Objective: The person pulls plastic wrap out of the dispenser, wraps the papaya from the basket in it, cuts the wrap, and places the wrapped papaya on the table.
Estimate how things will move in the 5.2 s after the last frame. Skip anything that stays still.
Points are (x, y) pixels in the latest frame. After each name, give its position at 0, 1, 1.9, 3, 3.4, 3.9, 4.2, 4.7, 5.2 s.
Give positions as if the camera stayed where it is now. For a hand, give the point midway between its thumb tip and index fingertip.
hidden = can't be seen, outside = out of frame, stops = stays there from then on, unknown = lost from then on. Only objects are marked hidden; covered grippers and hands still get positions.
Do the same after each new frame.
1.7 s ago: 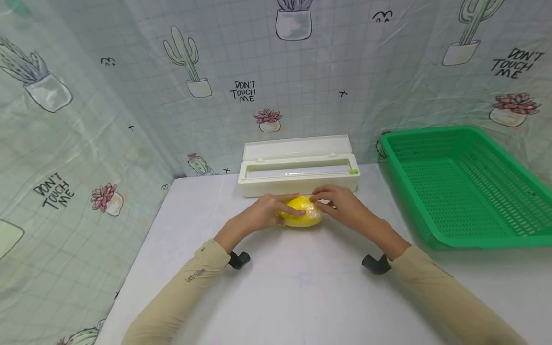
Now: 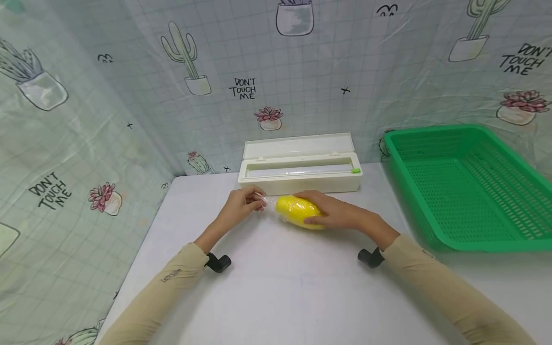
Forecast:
left hand: (264, 202) (281, 207) (288, 208) (287, 213) (289, 217) (289, 216) (289, 215) (291, 211) (291, 209)

